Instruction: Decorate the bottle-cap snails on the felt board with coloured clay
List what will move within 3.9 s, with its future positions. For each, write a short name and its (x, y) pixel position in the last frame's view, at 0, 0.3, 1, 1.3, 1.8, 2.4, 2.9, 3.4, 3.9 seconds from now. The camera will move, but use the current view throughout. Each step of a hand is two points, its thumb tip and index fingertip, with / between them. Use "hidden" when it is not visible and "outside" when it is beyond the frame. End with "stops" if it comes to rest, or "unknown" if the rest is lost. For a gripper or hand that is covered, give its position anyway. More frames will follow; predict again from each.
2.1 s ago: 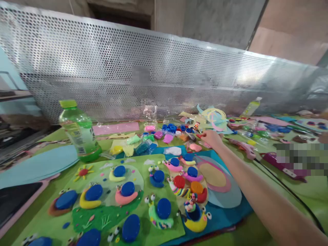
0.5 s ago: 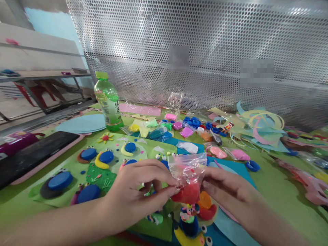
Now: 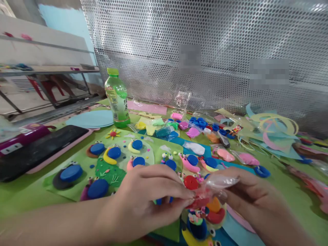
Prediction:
clear bag of red clay: (209, 191) (213, 200) (207, 221) (203, 205) (211, 203) (225, 167) (247, 152) (230, 157) (230, 157)
left hand: (186, 198)/(198, 200) (190, 212)/(195, 209) (187, 208)/(195, 212) (184, 197)/(186, 202) (184, 200)/(193, 206) (173, 176)/(191, 185) (181, 202)/(191, 167) (186, 215)/(198, 178) (187, 217)/(207, 188)
right hand: (211, 188)/(209, 184) (210, 193)/(211, 191) (205, 199)/(205, 201) (202, 235)/(198, 181) (218, 207)/(197, 171) (234, 174)/(224, 157) (244, 153)/(249, 144) (214, 213)/(212, 200) (209, 223)/(208, 214)

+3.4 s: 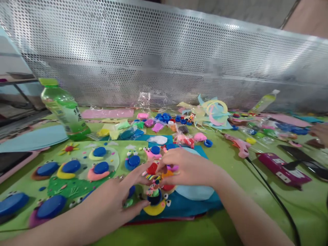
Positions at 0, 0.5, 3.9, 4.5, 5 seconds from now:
right hand: (160, 184)/(160, 176) (160, 193)/(160, 187) unknown

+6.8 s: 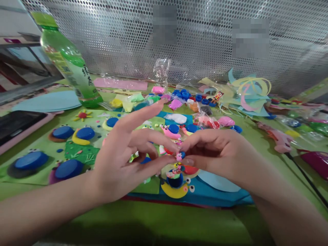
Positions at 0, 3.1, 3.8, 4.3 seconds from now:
right hand: (179, 163)/(179, 156) (177, 170)/(176, 166) (179, 165)/(177, 166) (179, 165)/(179, 168)

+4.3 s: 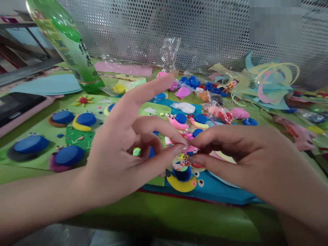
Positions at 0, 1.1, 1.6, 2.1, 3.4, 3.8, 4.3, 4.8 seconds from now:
tiny pink clay snail with blue shell: (191, 150) (186, 156) (200, 137) (199, 147) (204, 139) (197, 152) (202, 149) (214, 116)
left hand: (183, 147)/(170, 78) (184, 144)/(178, 99) (170, 146)/(176, 100) (146, 234)/(170, 232) (165, 191)/(161, 177) (159, 185)/(155, 168) (147, 182)/(146, 162) (226, 125)/(208, 121)
right hand: (191, 158)/(191, 161) (187, 164)/(187, 163) (203, 144)/(202, 144) (205, 154)/(199, 153) (210, 145)/(210, 151) (206, 150)/(204, 159) (206, 150)/(205, 153) (212, 130)/(210, 127)

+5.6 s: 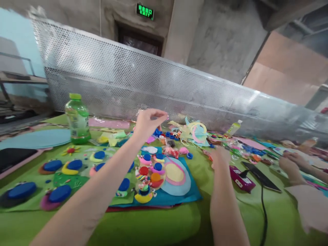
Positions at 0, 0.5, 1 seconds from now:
tiny pink clay snail with blue shell: (168, 118) (150, 152) (138, 156)
pink hot glue gun: (210, 156) (209, 147) (208, 137)
left hand: (167, 118)/(167, 117) (151, 153)/(152, 144) (137, 157)/(139, 152)

